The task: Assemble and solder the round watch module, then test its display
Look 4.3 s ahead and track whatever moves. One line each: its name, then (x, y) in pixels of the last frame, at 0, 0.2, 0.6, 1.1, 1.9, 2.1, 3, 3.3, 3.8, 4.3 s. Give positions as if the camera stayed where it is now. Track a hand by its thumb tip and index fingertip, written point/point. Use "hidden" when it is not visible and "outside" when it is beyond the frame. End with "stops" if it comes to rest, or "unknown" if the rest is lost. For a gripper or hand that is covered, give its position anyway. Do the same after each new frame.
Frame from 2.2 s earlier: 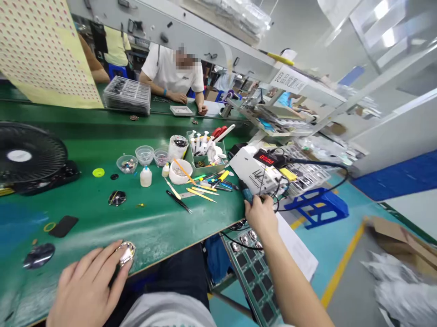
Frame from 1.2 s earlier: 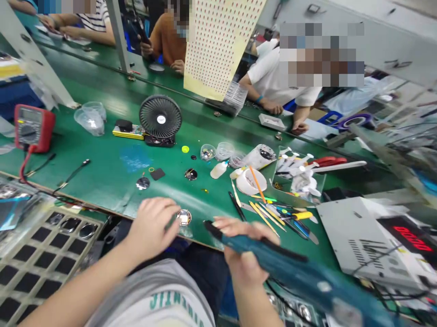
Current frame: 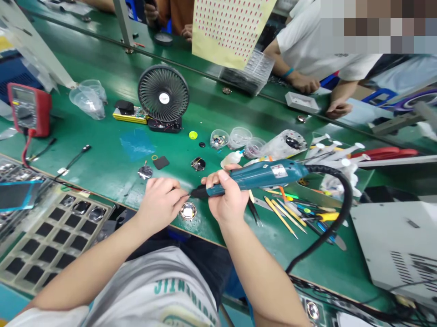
teal corded soldering tool: (253, 176) (262, 180) (269, 191) (253, 193) (244, 191) (224, 184) (238, 172) (252, 177) (264, 176) (272, 193)
left hand: (187, 195)/(186, 193) (187, 194)/(185, 196) (189, 203)/(185, 197) (191, 219)/(188, 208) (191, 219)/(188, 207) (190, 219)/(187, 211) (189, 217)/(187, 208) (181, 197)/(181, 190) (191, 194)/(187, 194) (190, 211)/(187, 202)
right hand: (219, 171)/(228, 165) (220, 174)/(230, 168) (214, 182)/(227, 177) (202, 188)/(213, 182) (204, 194)/(205, 179) (225, 202)/(192, 174) (202, 168)/(214, 164) (210, 170)/(222, 165) (214, 171)/(227, 165) (213, 185)/(228, 177)

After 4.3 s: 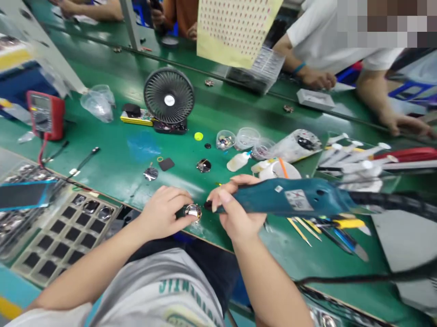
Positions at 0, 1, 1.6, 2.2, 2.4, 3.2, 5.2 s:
teal corded soldering tool: (283, 197) (268, 194) (253, 197) (247, 190) (249, 185) (252, 183) hidden
left hand: (196, 214)/(193, 204) (197, 222)/(194, 213) (197, 222)/(193, 213) (198, 218)/(192, 212) (199, 212)/(193, 212) (202, 207)/(195, 209) (193, 218)/(193, 216)
right hand: (219, 188)/(235, 180) (210, 190)/(224, 184) (237, 208)/(217, 182) (195, 192)/(209, 183) (199, 189)/(212, 180) (205, 182)/(216, 177) (419, 267)/(377, 257)

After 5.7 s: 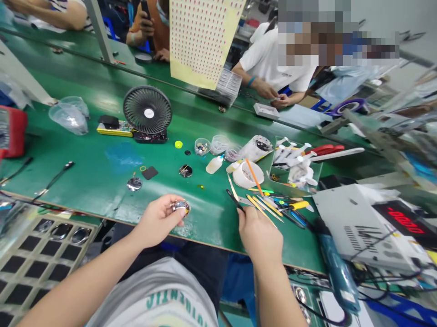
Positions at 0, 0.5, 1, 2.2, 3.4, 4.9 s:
black tweezers: (236, 202) (213, 207) (208, 204) (212, 205) (215, 207) (221, 175)
right hand: (240, 207)/(242, 212) (200, 210)/(202, 205) (199, 208)/(202, 205) (200, 209)/(201, 207) (201, 211)/(203, 210) (205, 178)/(213, 177)

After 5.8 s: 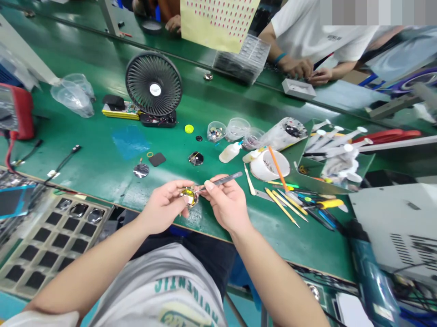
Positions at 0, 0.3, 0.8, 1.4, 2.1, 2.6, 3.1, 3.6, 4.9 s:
round metal watch module: (190, 196) (190, 195) (190, 196) (189, 196) (190, 196) (190, 199) (190, 199) (190, 199) (193, 232)
black tweezers: (223, 181) (226, 179) (225, 182) (224, 182) (224, 182) (224, 185) (224, 184) (225, 185) (258, 181)
small piece of yellow tape: (190, 193) (195, 189) (192, 192) (189, 192) (189, 192) (190, 194) (190, 195) (191, 195) (194, 232)
left hand: (193, 199)/(195, 186) (191, 195)/(193, 184) (189, 195)/(194, 185) (188, 200)/(194, 186) (189, 196)/(194, 187) (188, 195)/(193, 189) (189, 196)/(193, 189) (192, 197)/(192, 192) (194, 244)/(205, 230)
right hand: (206, 182)/(211, 181) (210, 178)/(216, 178) (209, 182)/(214, 182) (206, 184)/(211, 182) (205, 185)/(211, 183) (206, 186)/(212, 184) (206, 187)/(212, 185) (205, 187)/(212, 186) (144, 169)/(137, 162)

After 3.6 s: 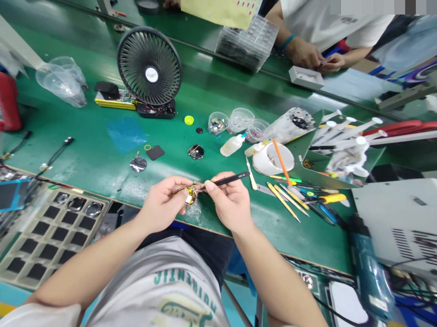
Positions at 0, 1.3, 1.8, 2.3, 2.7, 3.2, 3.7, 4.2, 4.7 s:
round metal watch module: (190, 194) (193, 228) (196, 216) (212, 146) (213, 149) (212, 153) (209, 154) (209, 158) (207, 158)
black tweezers: (227, 180) (262, 176) stops
round black watch display: (138, 163) hidden (215, 159) (256, 153) (247, 152) (239, 155) (235, 157) (234, 158) (232, 159)
small piece of yellow tape: (190, 191) (196, 225) (197, 212) (212, 139) (213, 145) (213, 149) (211, 152) (210, 154) (208, 154)
left hand: (192, 193)/(192, 187) (193, 240)/(205, 226) (199, 222)/(199, 207) (225, 144)/(211, 133) (221, 152)/(213, 141) (219, 159)/(217, 147) (212, 156)/(215, 150) (209, 159)/(216, 151) (208, 158)/(213, 153)
right hand: (206, 182)/(213, 181) (142, 163)/(134, 156) (214, 155)/(211, 157) (237, 150)/(235, 151) (228, 150)/(228, 149) (219, 153)/(223, 154) (216, 156)/(220, 156) (216, 158)/(222, 159) (214, 159)/(217, 159)

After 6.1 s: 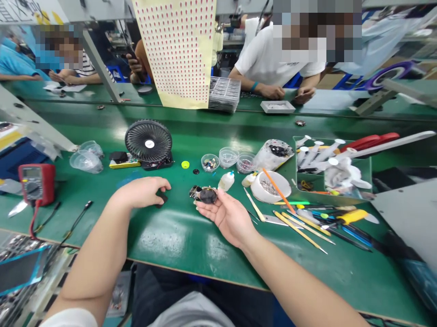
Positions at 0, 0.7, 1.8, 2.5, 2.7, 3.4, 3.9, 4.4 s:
round metal watch module: (208, 195) (206, 200) (202, 198) (206, 202) (203, 202) (203, 202) (205, 205) (211, 204)
black square pad: (161, 194) hidden (204, 196) (206, 200) (203, 201) (204, 201) (207, 204) hidden
small yellow rubber band: (155, 198) (155, 198) (155, 198) (155, 196) (156, 195) (200, 197) (204, 200) hidden
left hand: (159, 201)/(169, 192) (199, 196)/(200, 198) (202, 203)/(207, 178) (151, 195)/(150, 195) (154, 193)/(152, 197) (195, 193)/(199, 185) (198, 205)/(204, 193) (201, 228)/(200, 172)
right hand: (217, 186)/(207, 193) (211, 194)/(200, 194) (207, 199)/(198, 186) (201, 200)/(202, 201) (200, 204)/(200, 202) (200, 206)/(197, 195) (199, 204)/(202, 202) (209, 198)/(207, 198)

